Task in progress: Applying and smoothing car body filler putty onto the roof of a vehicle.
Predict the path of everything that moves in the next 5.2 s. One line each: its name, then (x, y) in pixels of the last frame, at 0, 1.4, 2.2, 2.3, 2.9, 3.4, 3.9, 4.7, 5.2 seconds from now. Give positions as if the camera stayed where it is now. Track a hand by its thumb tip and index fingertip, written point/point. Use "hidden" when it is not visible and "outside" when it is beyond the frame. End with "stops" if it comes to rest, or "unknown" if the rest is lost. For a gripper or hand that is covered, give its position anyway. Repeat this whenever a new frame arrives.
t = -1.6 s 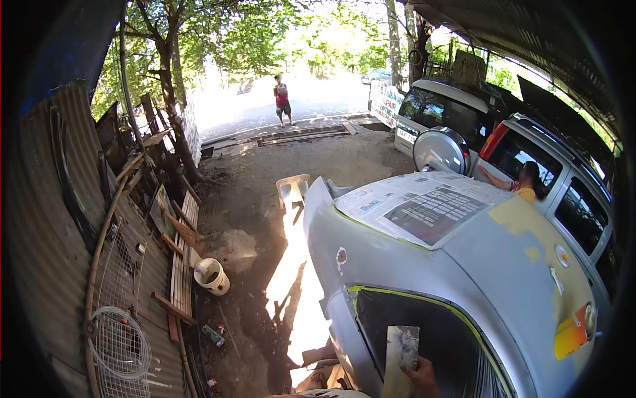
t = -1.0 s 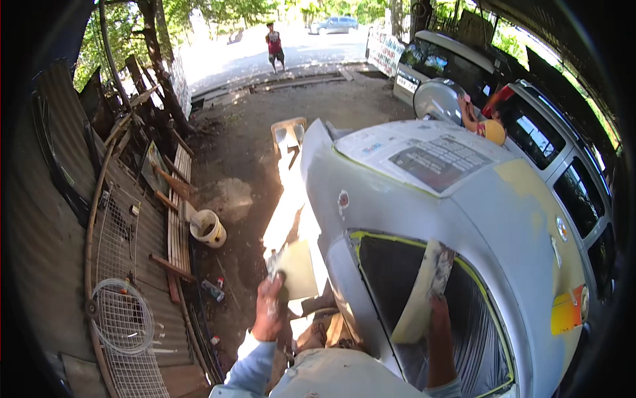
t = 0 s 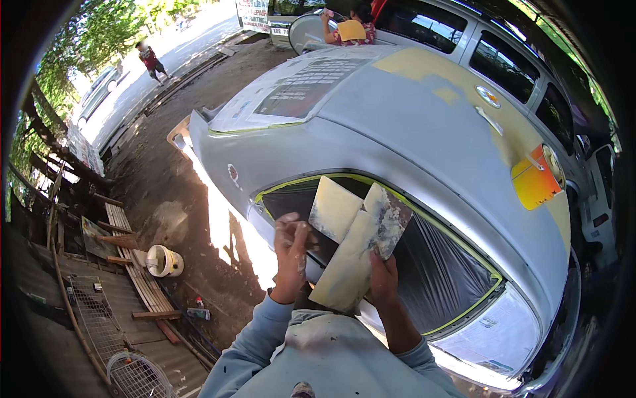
small cream putty spreader: (336, 210) (445, 177) (473, 200) (474, 200) (463, 153) (444, 152) (451, 140) (472, 148) (508, 154)
long putty-stained mixing board: (363, 249) (462, 209) (488, 242) (488, 243) (556, 252) (539, 226) hidden hidden (559, 216)
orange and yellow body filler can: (538, 177) (538, 177) (538, 177) (538, 177) (538, 177) (538, 177) (538, 177) (540, 184) (562, 170)
left hand: (304, 222)/(300, 218) (389, 173)/(380, 169) (473, 192)/(474, 187) (474, 196)/(475, 191) (454, 158)/(459, 151) (435, 153)/(436, 148) (443, 141)/(452, 147) (462, 149)/(471, 159) (503, 156)/(503, 155)
right hand: (369, 250)/(364, 241) (474, 223)/(468, 216) (494, 250)/(491, 235) (494, 250)/(491, 236) (560, 262)/(558, 266) (554, 223)/(557, 224) (568, 190)/(570, 184) (571, 199)/(566, 190) (571, 208)/(568, 195)

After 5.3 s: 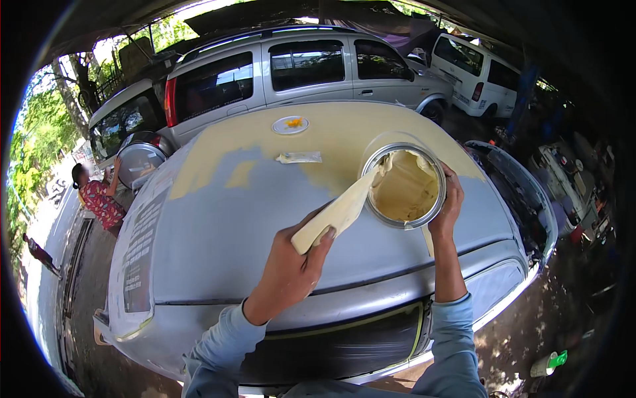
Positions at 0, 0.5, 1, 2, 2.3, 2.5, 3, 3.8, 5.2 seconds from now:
small cream putty spreader: (337, 213) (391, 169) (403, 166) (415, 183) (412, 186) (410, 191) (394, 196) (328, 141) (169, 246)
long putty-stained mixing board: (428, 241) (428, 241) (428, 241) (428, 241) (428, 241) (428, 241) (428, 241) (428, 241) (433, 222)
orange and yellow body filler can: (404, 185) (401, 189) (403, 187) (402, 196) (401, 198) (401, 199) (400, 202) (398, 179) (389, 178)
left hand: (331, 234)/(332, 227) (384, 188)/(375, 193) (400, 180)/(393, 182) (420, 199)/(409, 200) (417, 203)/(405, 194) (420, 203)/(407, 191) (400, 200)/(399, 179) (320, 140)/(323, 118) (158, 258)/(156, 229)
right hand: (448, 179)/(436, 163) (440, 179)/(432, 170) (446, 179)/(438, 173) (450, 187)/(442, 180) (448, 191)/(441, 181) (447, 190)/(440, 181) (439, 186)/(430, 178) (434, 150)/(422, 148) (435, 225)/(450, 201)

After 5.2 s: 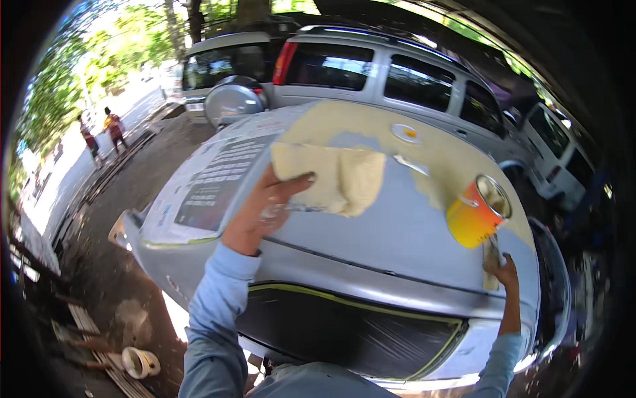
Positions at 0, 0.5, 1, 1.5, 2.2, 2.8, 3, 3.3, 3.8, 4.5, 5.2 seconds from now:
small cream putty spreader: (326, 177) (305, 187) (348, 236) (334, 245) (334, 201) (319, 204) (290, 179) (300, 172) (317, 186) (311, 194) (311, 159)
long putty-stained mixing board: (491, 263) (505, 277) (379, 233) (355, 188) (359, 168) (368, 172) (370, 161) (361, 174) (368, 171) (380, 169) (411, 180)
left hand: (311, 181)/(314, 157) (290, 189)/(287, 164) (326, 242)/(342, 225) (313, 266)/(333, 255) (316, 216)/(336, 204) (303, 214)/(323, 200) (292, 199)/(298, 181) (294, 194)/(294, 177) (311, 203)/(313, 192) (306, 203)/(313, 190) (307, 162)/(304, 149)
right hand: (488, 269)/(505, 255) (505, 280)/(502, 276) (395, 237)/(380, 231) (378, 206)/(351, 198) (378, 183)/(361, 176) (393, 183)/(380, 175) (398, 176)/(387, 168) (385, 188)/(375, 177) (389, 184)/(381, 177) (406, 185)/(397, 176) (427, 190)/(413, 186)

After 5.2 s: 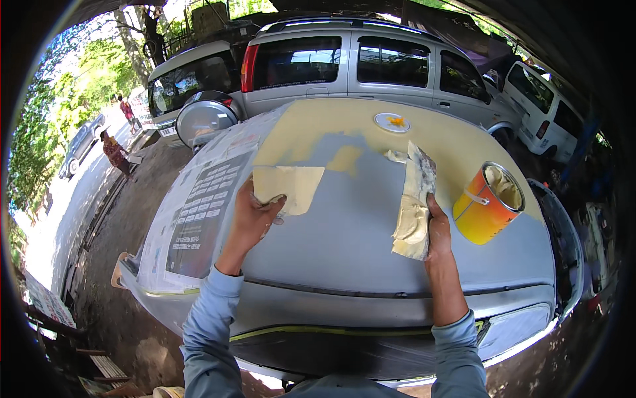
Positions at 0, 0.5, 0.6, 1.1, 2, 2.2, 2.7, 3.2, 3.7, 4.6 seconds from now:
small cream putty spreader: (288, 189) (370, 119) (381, 118) (383, 119) (390, 111) (401, 171) (374, 266) (349, 301) (321, 291) (300, 240)
long putty-stained mixing board: (414, 201) (427, 211) (426, 212) (429, 214) (424, 211) (422, 207) (375, 234) (352, 242) (349, 239) (335, 200)
left hand: (285, 194)/(278, 178) (358, 122)/(370, 120) (367, 119)/(378, 118) (374, 118)/(382, 117) (384, 114)/(391, 111) (375, 172)/(396, 172) (338, 287)/(376, 272) (335, 327)/(369, 310) (317, 316)/(335, 290) (272, 254)/(307, 245)
right hand: (430, 195)/(412, 191) (442, 206)/(427, 204) (442, 208)/(428, 206) (447, 211)/(437, 210) (445, 208)/(428, 207) (440, 204)/(419, 203) (398, 225)/(381, 229) (373, 225)/(353, 231) (379, 226)/(350, 226) (350, 192)/(334, 194)

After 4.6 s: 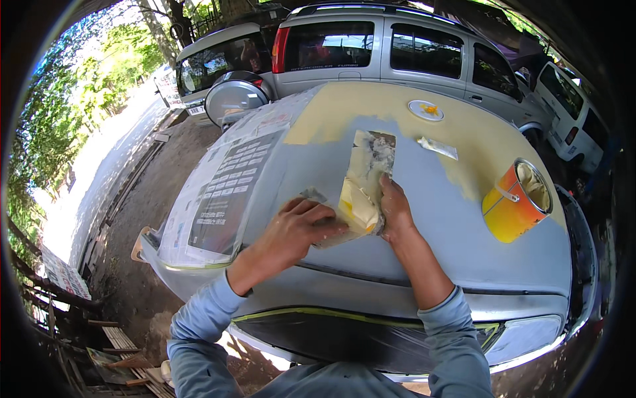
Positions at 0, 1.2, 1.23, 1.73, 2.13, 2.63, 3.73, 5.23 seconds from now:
small cream putty spreader: (330, 219) (335, 207) (339, 211) (345, 217) (337, 213) (341, 210) (331, 207) (321, 213)
long putty-stained mixing board: (367, 182) (369, 183) (368, 185) (368, 194) (366, 189) (362, 183) (366, 191) (372, 194)
left hand: (300, 232)/(337, 225) (335, 231)/(350, 202) (342, 231)/(352, 198) (349, 250)/(350, 211) (335, 237)/(346, 210) (336, 228)/(348, 207) (317, 234)/(329, 209) (330, 239)/(336, 209)
right hand: (383, 175)/(366, 176) (398, 173)/(375, 174) (392, 178)/(368, 179) (386, 186)/(364, 187) (384, 181)/(368, 181) (382, 177)/(366, 181) (387, 179)/(370, 181) (392, 185)/(372, 186)

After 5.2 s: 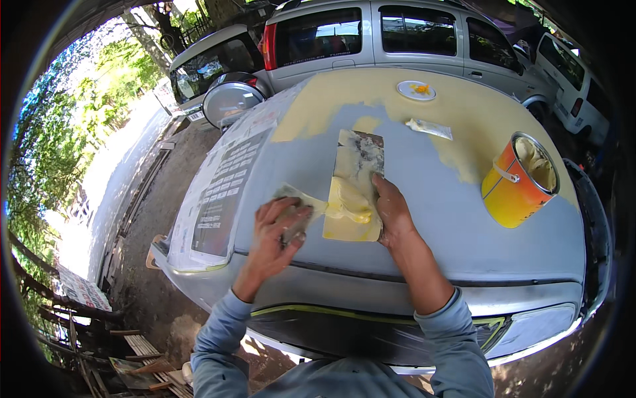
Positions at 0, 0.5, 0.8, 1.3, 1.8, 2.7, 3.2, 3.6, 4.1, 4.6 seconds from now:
small cream putty spreader: (296, 212) (325, 211) (322, 203) (312, 237) (311, 215) (324, 206) (309, 225) (293, 208) (309, 212) (328, 229)
long putty-stained mixing board: (355, 186) (348, 186) (339, 185) (382, 155) (351, 193) (346, 187) (372, 163) (357, 183) stops
left hand: (308, 237)/(311, 206) (324, 229)/(333, 211) (317, 222)/(324, 200) (314, 264)/(319, 240) (314, 244)/(316, 213) (332, 240)/(341, 216) (319, 263)/(324, 231) (296, 239)/(297, 209) (313, 230)/(324, 203) (340, 271)/(347, 245)
right hand: (374, 174)/(354, 177) (362, 175)/(351, 176) (353, 183)/(341, 190) (396, 151)/(379, 149) (374, 181)/(350, 181) (362, 180)/(347, 181) (388, 162)/(371, 160) (379, 173)/(363, 173) (374, 171)/(358, 175) (375, 173)/(364, 178)

